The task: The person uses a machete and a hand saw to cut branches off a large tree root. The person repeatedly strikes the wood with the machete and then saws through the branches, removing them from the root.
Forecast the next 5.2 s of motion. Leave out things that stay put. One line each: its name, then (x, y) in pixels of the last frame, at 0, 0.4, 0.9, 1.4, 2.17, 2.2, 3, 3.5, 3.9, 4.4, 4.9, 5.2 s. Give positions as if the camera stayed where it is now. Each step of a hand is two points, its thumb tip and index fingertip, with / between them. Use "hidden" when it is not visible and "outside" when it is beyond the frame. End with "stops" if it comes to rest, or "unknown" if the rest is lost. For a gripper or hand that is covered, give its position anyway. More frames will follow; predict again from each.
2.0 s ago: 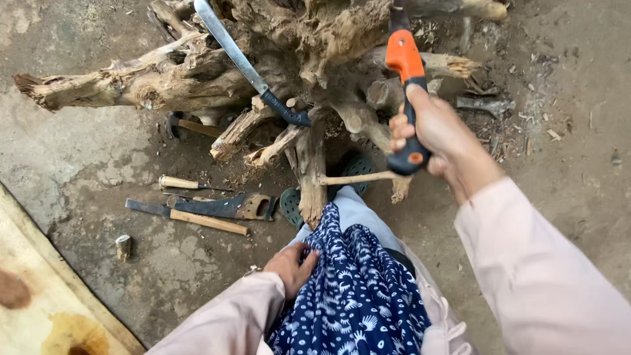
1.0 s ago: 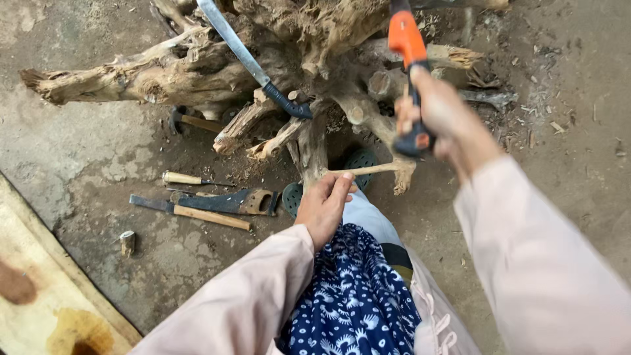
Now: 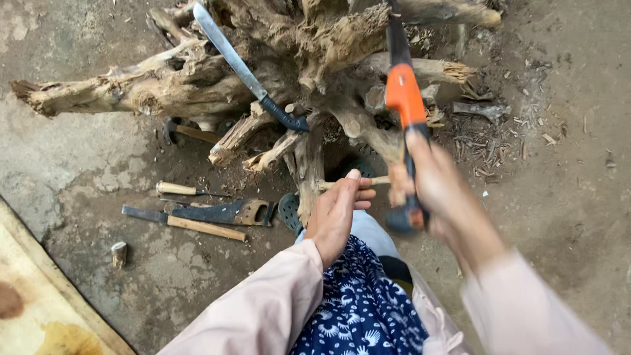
orange and black folding saw: (404, 96) (399, 79) (409, 103) (426, 120) (406, 55) (409, 64) (394, 51) (392, 61) (409, 58) (414, 81) (395, 38) (410, 75)
left hand: (352, 174)/(369, 184) (346, 168)/(368, 178) (339, 166)/(360, 177) (347, 174)/(364, 185) (292, 278)/(283, 271) (293, 276)/(285, 269) (310, 241)/(304, 238) (317, 239)/(312, 238) (330, 216)/(328, 215) (391, 168)/(397, 176) (399, 157)/(412, 163) (396, 159)/(408, 168)
right hand: (411, 122)/(403, 157) (404, 107)/(391, 137) (419, 137)/(413, 161) (439, 152)/(432, 170) (415, 93)/(411, 114) (420, 107)/(416, 129) (399, 84)/(391, 114) (396, 97)/(387, 122) (415, 86)/(409, 118) (429, 116)/(425, 139) (400, 58)/(398, 97) (430, 104)/(431, 127)

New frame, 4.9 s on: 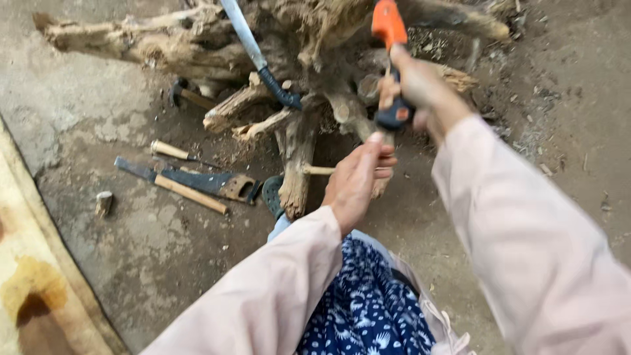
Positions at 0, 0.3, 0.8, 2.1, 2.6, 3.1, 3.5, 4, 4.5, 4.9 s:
orange and black folding saw: (388, 25) (404, 70) (403, 55) (391, 77) (377, 72) (366, 58) (368, 79) (378, 108) (251, 156) (201, 234)
left hand: (373, 141)/(390, 155) (371, 144)/(386, 160) (365, 160)/(377, 173) (329, 162)/(342, 177) (330, 164)/(344, 178) (274, 129)/(304, 141) (272, 130)/(301, 142) (293, 159)/(314, 170) (275, 184)/(296, 197) (223, 229)/(238, 237)
right hand: (392, 47)/(384, 84) (420, 102)/(417, 125) (408, 75)/(404, 101) (396, 104)/(393, 126) (377, 100)/(369, 124) (364, 80)/(349, 107) (358, 114)/(350, 135) (368, 143)/(362, 171) (274, 197)/(279, 191) (258, 119)/(259, 112)

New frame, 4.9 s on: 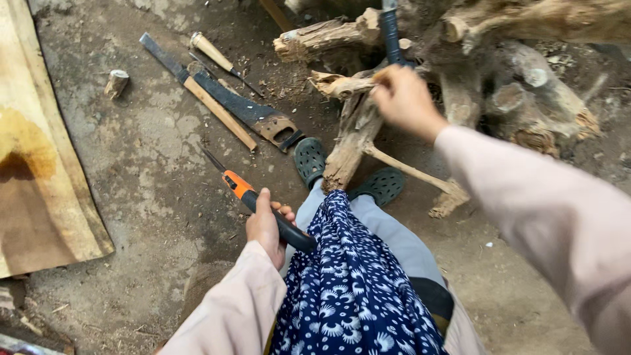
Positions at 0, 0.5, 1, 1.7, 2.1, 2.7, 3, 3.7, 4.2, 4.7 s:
orange and black folding saw: (240, 187) (274, 192) (279, 179) (334, 161) (340, 153) (333, 147) (332, 148) (341, 146) (338, 150) (336, 149)
machete with black handle: (389, 8) (386, 34) (425, 36) outside outside outside outside outside outside outside
left hand: (265, 190)/(278, 204) (297, 211)/(307, 228) (303, 201)/(312, 220) (348, 192)/(347, 211) (354, 186)/(350, 206) (348, 181)/(345, 199) (350, 179)/(345, 198) (357, 181)/(352, 198) stops
right hand: (365, 86)/(367, 75) (365, 41)/(398, 11) outside/(413, 6) outside outside/(627, 109) outside/(619, 110) outside outside/(625, 103) outside/(629, 94) outside

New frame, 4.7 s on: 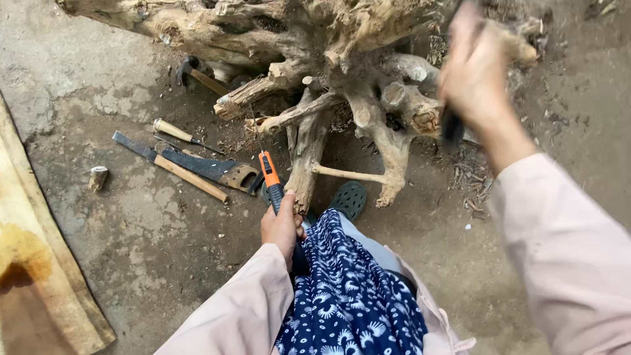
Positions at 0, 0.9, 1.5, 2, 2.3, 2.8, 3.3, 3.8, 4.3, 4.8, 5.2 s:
orange and black folding saw: (269, 170) (273, 161) (275, 166) (282, 163) (285, 155) (280, 163) (284, 166) (287, 165) (291, 163) (289, 161) (297, 160)
machete with black handle: (467, 20) (513, 22) (485, 39) (515, 24) (517, 26) (507, 27) (501, 56) (498, 47) (496, 43) (560, 49) (445, 109)
left hand: (291, 193)/(296, 205) (295, 188)/(297, 204) (296, 191)/(299, 207) (302, 189)/(303, 206) (304, 188)/(305, 206) (301, 193)/(301, 210) (303, 196)/(304, 212) (306, 195)/(306, 212) (310, 195)/(310, 212) stops
right hand: (461, 19)/(448, 54) outside/(488, 23) (501, 13)/(469, 50) (511, 51)/(462, 100) (518, 65)/(470, 100) (493, 74)/(460, 112) (484, 72)/(471, 100) (491, 58)/(463, 91) (505, 60)/(473, 96) (556, 51)/(505, 90) (466, 142)/(441, 173)

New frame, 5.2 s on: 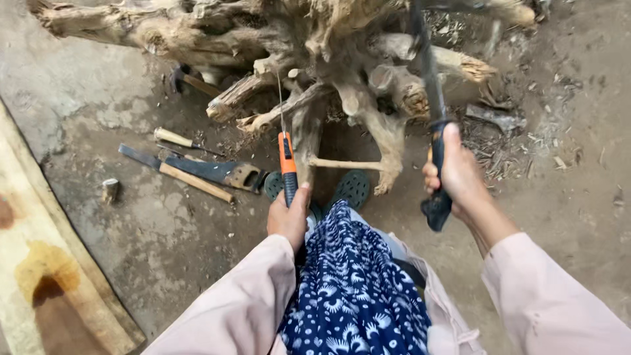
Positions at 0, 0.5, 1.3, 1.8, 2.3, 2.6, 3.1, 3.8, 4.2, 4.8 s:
orange and black folding saw: (287, 154) (295, 153) (294, 156) (284, 159) (284, 157) (279, 152) (278, 155) (273, 155) stops
machete with black handle: (432, 84) (433, 49) (431, 10) (490, 13) (446, 6) (417, 26) (412, 27) (448, 1) (423, 9) outside
right hand: (457, 116)/(434, 151) (450, 88)/(426, 125) (425, 48)/(402, 83) (476, 52)/(453, 74) outside/(438, 22) (417, 60)/(398, 91) (426, 45)/(401, 77) (462, 12)/(427, 54) (433, 41)/(404, 78) (458, 22)/(422, 59)

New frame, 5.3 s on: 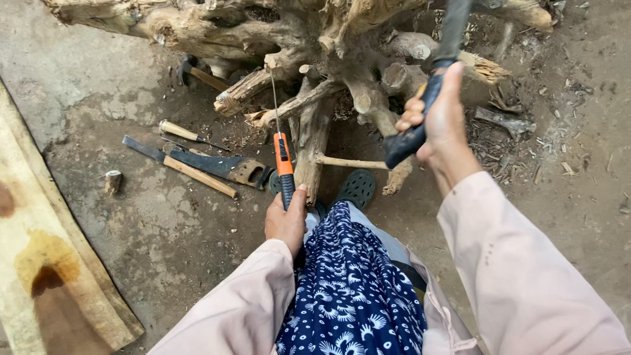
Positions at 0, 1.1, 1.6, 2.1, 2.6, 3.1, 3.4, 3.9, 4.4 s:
orange and black folding saw: (282, 155) (280, 157) (270, 159) (275, 161) (274, 161) (274, 163) (265, 167) (272, 170) (270, 183)
machete with black handle: (454, 32) (515, 37) (487, 22) (422, 23) (414, 22) (407, 58) (404, 73) (428, 25) (388, 41)
left hand: (302, 188)/(304, 204) (300, 189)/(301, 205) (293, 188)/(294, 205) (296, 189)/(298, 206) (295, 190)/(296, 206) (295, 193)/(297, 209) (288, 197)/(289, 214) (294, 199)/(296, 213) (292, 209)/(294, 227)
right hand: (465, 63)/(428, 92) (491, 61)/(448, 68) (473, 48)/(429, 55) (441, 50)/(418, 53) (435, 44)/(416, 53) (428, 87)/(403, 112) (400, 112)/(403, 130) (402, 61)/(422, 66) (360, 42)/(403, 25)

